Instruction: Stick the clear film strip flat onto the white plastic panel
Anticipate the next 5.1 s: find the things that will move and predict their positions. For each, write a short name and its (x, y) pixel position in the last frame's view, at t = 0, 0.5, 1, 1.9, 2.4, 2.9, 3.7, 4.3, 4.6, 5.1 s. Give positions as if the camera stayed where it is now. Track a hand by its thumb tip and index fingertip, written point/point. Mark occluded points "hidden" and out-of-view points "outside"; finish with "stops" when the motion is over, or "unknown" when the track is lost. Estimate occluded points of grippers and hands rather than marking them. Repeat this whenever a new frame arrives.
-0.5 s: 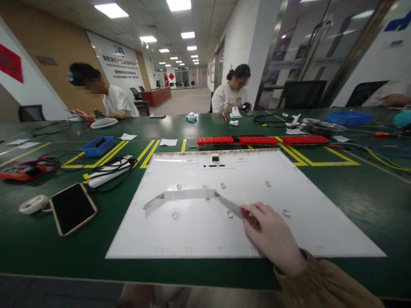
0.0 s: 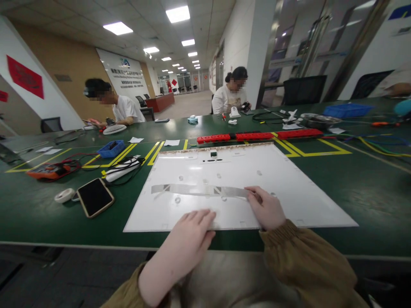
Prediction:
left hand: (212, 231)/(219, 216) (221, 205)/(217, 191) (220, 206)/(219, 191) (220, 210)/(220, 200) (220, 210)/(220, 207) (221, 216)/(221, 205) (220, 216)/(216, 198) (222, 215)/(217, 198) (221, 216)/(217, 199) (176, 192)/(173, 180)
right hand: (250, 193)/(246, 190) (255, 190)/(251, 181) (217, 201)/(208, 191) (212, 187)/(208, 188) (213, 187)/(210, 186) (211, 187)/(207, 188) (221, 185)/(216, 175) (213, 187)/(207, 183) (214, 183)/(208, 181) (213, 184)/(207, 186)

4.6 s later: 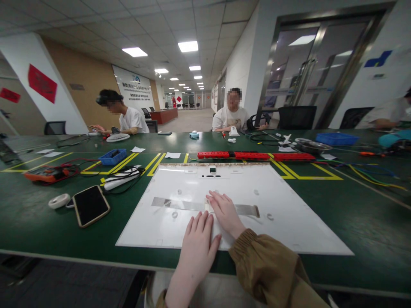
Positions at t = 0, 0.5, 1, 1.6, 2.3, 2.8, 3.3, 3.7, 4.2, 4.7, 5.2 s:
left hand: (217, 234)/(214, 216) (174, 206)/(172, 193) (167, 214)/(167, 198) (168, 217)/(170, 206) (167, 218)/(169, 206) (167, 218)/(169, 206) (173, 210)/(172, 199) (201, 205)/(205, 200) (200, 207)/(206, 200) stops
right hand: (211, 199)/(205, 197) (210, 200)/(204, 202) (209, 202)/(204, 202) (234, 202)/(228, 192) (255, 208)/(255, 200) (236, 220)/(236, 208) (237, 221)/(228, 211) (231, 207)/(226, 203) (212, 208)/(208, 206) (205, 223)/(205, 210) (214, 235)/(203, 218)

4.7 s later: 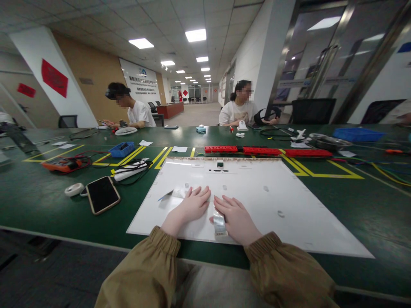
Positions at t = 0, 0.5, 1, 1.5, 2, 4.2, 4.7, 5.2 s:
silvery flat film strip: (213, 200) (212, 201) (211, 198) (210, 198) (208, 197) hidden hidden (247, 209)
left hand: (206, 203)/(213, 193) (205, 202)/(212, 192) (207, 201)/(211, 194) (205, 198)/(210, 197) (203, 191)/(208, 192) unknown
right hand: (213, 217)/(212, 204) (222, 229)/(211, 212) (219, 227)/(211, 213) (221, 229)/(212, 213) (223, 228)/(213, 212) unknown

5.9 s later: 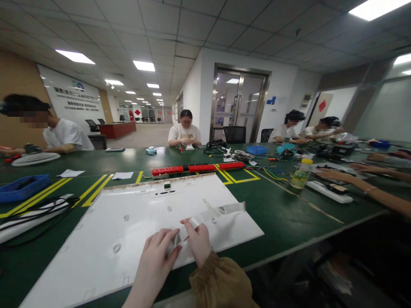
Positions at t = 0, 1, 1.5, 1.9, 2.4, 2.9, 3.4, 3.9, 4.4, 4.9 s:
right hand: (185, 219)/(180, 223) (192, 218)/(184, 224) (191, 219)/(185, 224) (191, 218)/(184, 224) (190, 219)/(183, 225) (190, 220)/(184, 226) (190, 221)/(185, 223) (189, 223)/(184, 226) (185, 226)/(181, 230) (178, 233)/(177, 242)

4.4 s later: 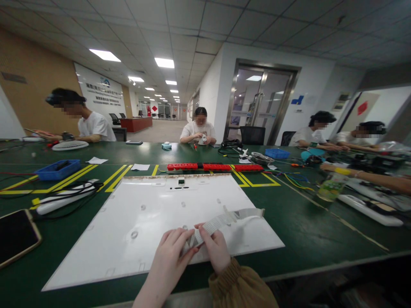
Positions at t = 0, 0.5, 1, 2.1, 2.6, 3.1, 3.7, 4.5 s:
silvery flat film strip: (221, 221) (222, 222) (224, 223) (224, 222) (222, 222) (223, 223) (226, 231) (230, 232)
left hand: (193, 248)/(195, 234) (189, 243)/(194, 232) (190, 244)/(193, 233) (189, 244)/(195, 232) (190, 246)/(197, 232) (190, 247)/(197, 234) (188, 246)/(197, 234) (184, 239)/(189, 231)
right hand: (200, 224)/(196, 228) (193, 230)/(191, 239) (193, 233)/(192, 245) (192, 233)/(191, 242) (193, 232)/(192, 241) (193, 233)/(192, 230) (193, 233)/(191, 236) (195, 232)/(193, 244)

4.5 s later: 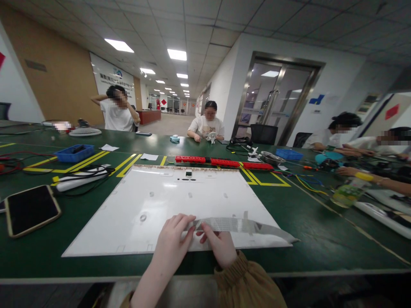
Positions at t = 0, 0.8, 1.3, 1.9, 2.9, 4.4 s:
left hand: (192, 227)/(196, 220) (192, 226)/(198, 223) (192, 228)/(198, 225) (191, 226)/(197, 221) (199, 232)/(203, 227) (202, 253)/(207, 222)

